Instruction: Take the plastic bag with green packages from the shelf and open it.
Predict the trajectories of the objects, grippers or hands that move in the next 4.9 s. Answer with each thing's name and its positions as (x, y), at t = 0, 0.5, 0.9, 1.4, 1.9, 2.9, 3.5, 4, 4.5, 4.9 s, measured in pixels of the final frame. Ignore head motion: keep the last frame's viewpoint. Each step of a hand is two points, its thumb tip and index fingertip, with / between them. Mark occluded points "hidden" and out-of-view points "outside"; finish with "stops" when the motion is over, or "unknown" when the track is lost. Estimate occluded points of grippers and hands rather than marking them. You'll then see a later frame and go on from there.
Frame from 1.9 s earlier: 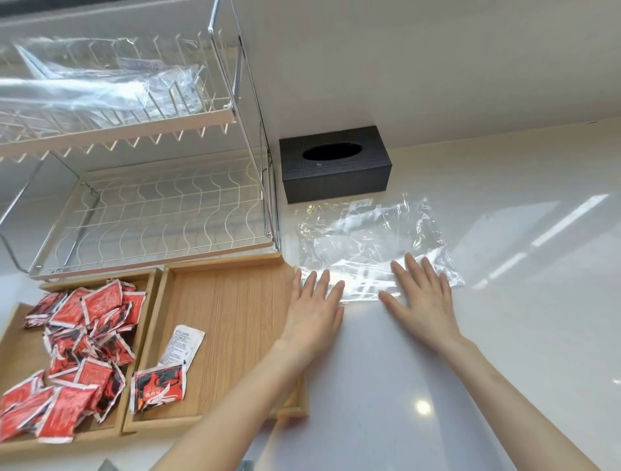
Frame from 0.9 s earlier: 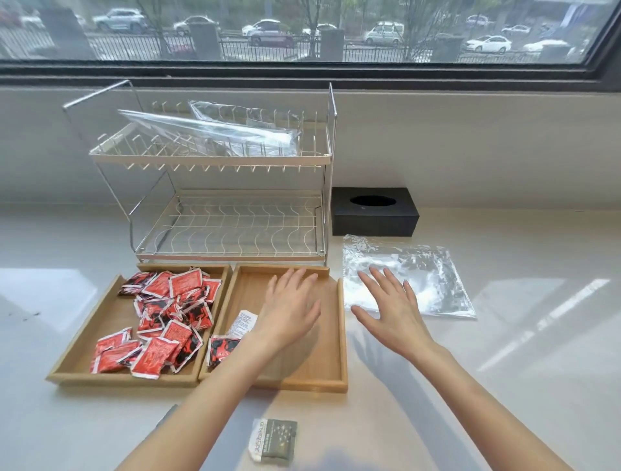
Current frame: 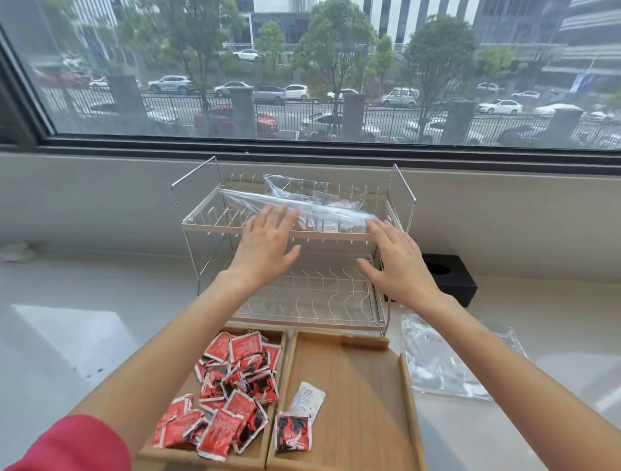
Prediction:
clear plastic bag: (299, 207) (309, 206) (313, 169) (314, 137) (343, 278) (355, 422) (347, 419) (322, 408) (323, 410) (317, 406)
bunch of green and white packets: (318, 217) (316, 219) (310, 205) (310, 197) (342, 328) (346, 376) (343, 382) (338, 382) (337, 382) (326, 375)
left hand: (297, 240)/(295, 201) (278, 202)/(274, 198) (273, 94)/(266, 103) (254, 9)/(255, 10) (296, 214)/(299, 206) outside (289, 446)/(296, 437) (392, 444)/(372, 461) (370, 458)/outside (364, 447)/(364, 458)
right hand: (358, 253)/(366, 211) (368, 211)/(361, 200) (380, 109)/(377, 100) (416, 34)/(414, 16) (425, 212)/(417, 202) outside (425, 458)/(413, 450) (380, 444)/(373, 444) (402, 407)/(396, 407) (374, 436)/(364, 398)

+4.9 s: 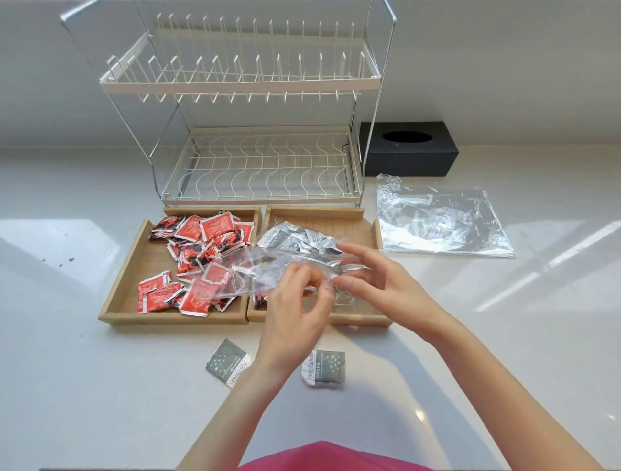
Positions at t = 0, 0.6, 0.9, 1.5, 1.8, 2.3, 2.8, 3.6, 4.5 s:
clear plastic bag: (289, 266) (314, 208) (306, 218) (325, 188) (320, 202) (321, 211) (319, 214) (329, 202) (338, 193)
bunch of green and white packets: (299, 243) (305, 254) (295, 261) (320, 242) (318, 254) (317, 264) (318, 264) (337, 270) (333, 273)
left hand: (327, 282)/(328, 292) (291, 121)/(291, 143) (291, 131)/(296, 150) (264, 122)/(274, 139) (258, 131)/(269, 148) (249, 145)/(263, 163) (241, 151)/(258, 168) (234, 147)/(249, 169) (234, 154)/(251, 173)
right hand: (339, 275)/(329, 246) (370, 101)/(355, 93) (341, 146)/(348, 132) (346, 163)/(358, 137) (387, 135)/(386, 135) (392, 147)/(388, 144) (401, 115)/(396, 137) (386, 64)/(383, 91) (453, 70)/(462, 25)

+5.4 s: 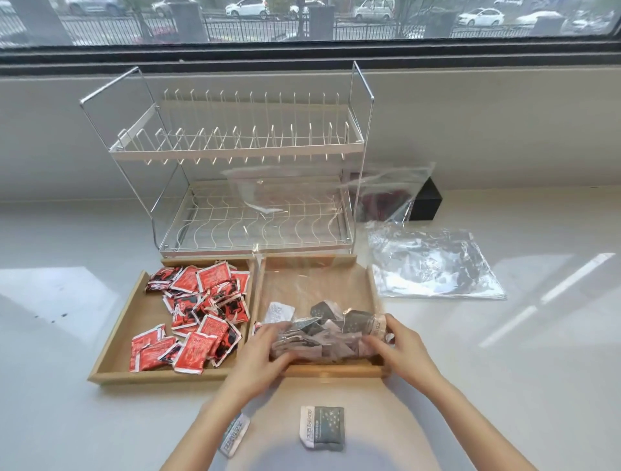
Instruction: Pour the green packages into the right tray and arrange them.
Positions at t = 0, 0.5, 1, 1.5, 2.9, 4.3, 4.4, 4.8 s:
clear plastic bag: (325, 272) (332, 312) (335, 332) (340, 323) (337, 273) (358, 157) (359, 161) (413, 177)
bunch of green and white packets: (328, 335) (338, 361) (340, 346) (344, 326) (325, 288) (325, 321) stops
left hand: (298, 352)/(292, 323) (301, 351)/(301, 341) (283, 353)/(292, 346) (285, 343)/(286, 343) (246, 252)/(255, 246) (232, 107)/(251, 89) (234, 108)/(253, 82) (275, 150)/(285, 126)
right hand: (363, 336)/(365, 327) (391, 334)/(402, 357) (398, 327)/(387, 332) (408, 316)/(406, 320) (445, 232)/(435, 232) (525, 76)/(507, 83) (520, 80)/(510, 81) (548, 157)/(552, 100)

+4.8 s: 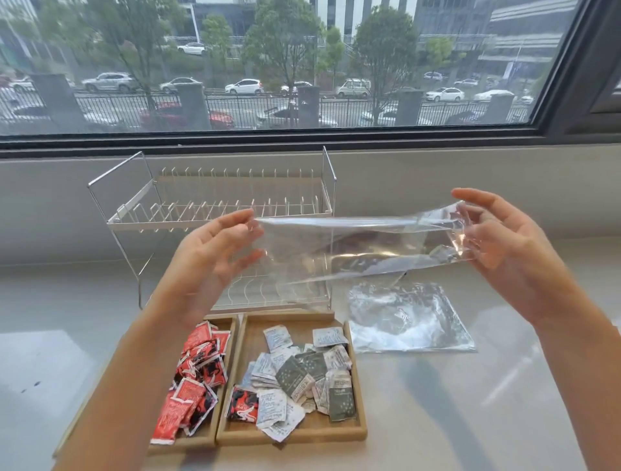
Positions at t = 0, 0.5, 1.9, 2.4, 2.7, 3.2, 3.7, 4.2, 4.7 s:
clear plastic bag: (357, 251) (378, 351) (373, 380) (423, 296) (418, 266) (406, 313) stops
left hand: (247, 230)/(255, 212) (305, 364)/(311, 336) (309, 340)/(310, 322) (357, 248)/(359, 243) (367, 294)/(370, 289) (369, 335)/(368, 332) (349, 332)/(348, 314) (278, 369)/(269, 339) (242, 403)/(238, 370)
right hand: (461, 232)/(450, 195) (467, 389)/(456, 363) (440, 333)/(436, 333) (503, 239)/(504, 247) (488, 288)/(498, 285) (466, 346)/(465, 332) (423, 333)/(420, 311) (334, 367)/(329, 334) (270, 399)/(269, 367)

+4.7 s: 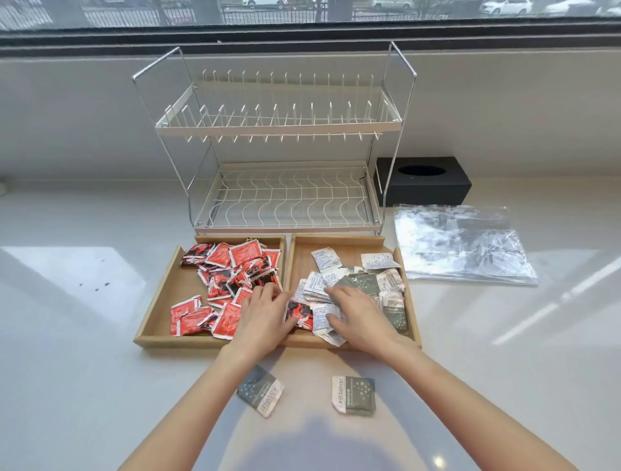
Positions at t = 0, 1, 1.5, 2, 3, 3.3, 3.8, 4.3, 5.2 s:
bunch of green and white packets: (354, 293) (354, 293) (354, 293) (354, 293) (354, 293) (354, 293) (354, 293) (348, 294) (342, 296)
red and black packet: (300, 315) (289, 299) (251, 299) (253, 310) stops
green and white packet: (260, 390) (260, 390) (260, 390) (260, 390) (263, 392) (282, 350) (312, 314) (317, 321) (304, 311)
green and white packet: (353, 394) (353, 394) (353, 394) (353, 394) (343, 396) (335, 353) (342, 303) stops
left hand: (298, 312)/(292, 284) (283, 296)/(283, 294) (238, 292)/(240, 280) (241, 325)/(246, 316) (271, 382)/(264, 380) (288, 346)/(283, 335) (308, 307)/(310, 284) (326, 323)/(324, 291) (405, 296)/(399, 264)
right hand: (326, 310)/(322, 283) (295, 291)/(292, 290) (259, 296)/(259, 291) (293, 319)/(291, 307) (333, 387)/(335, 382) (332, 340)/(337, 342) (349, 299)/(349, 288) (343, 325)/(346, 289) (438, 305)/(436, 267)

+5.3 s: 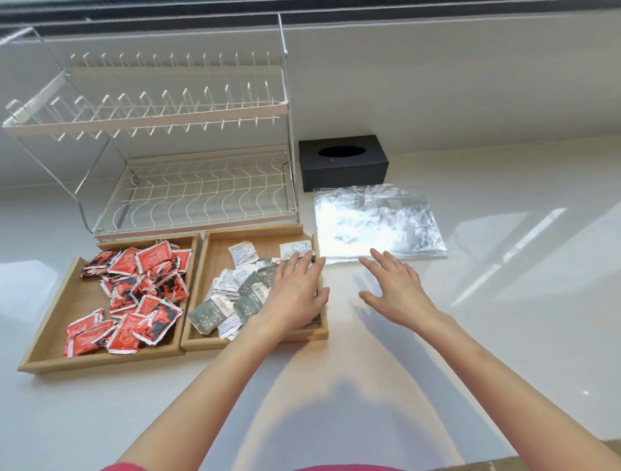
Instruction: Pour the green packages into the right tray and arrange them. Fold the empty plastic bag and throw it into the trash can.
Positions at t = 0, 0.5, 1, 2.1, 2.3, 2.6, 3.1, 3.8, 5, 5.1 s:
clear plastic bag: (376, 224) (376, 224) (376, 224) (392, 218) (401, 229) (403, 247) (386, 304) (290, 454) outside outside
clear plastic bag: (378, 222) (378, 222) (378, 222) (389, 216) (398, 227) (400, 245) (385, 303) (287, 456) outside outside
left hand: (328, 281)/(323, 249) (379, 266)/(372, 239) (380, 267)/(373, 247) (379, 238)/(377, 242) (381, 245)/(382, 245) (375, 252)/(378, 249) (345, 284)/(358, 279) outside/(225, 459) outside outside
right hand: (361, 287)/(359, 250) (412, 261)/(397, 236) (437, 287)/(423, 270) (431, 284)/(420, 264) (428, 286)/(421, 270) (410, 268)/(406, 265) (421, 284)/(414, 278) (314, 409)/(314, 413) outside outside

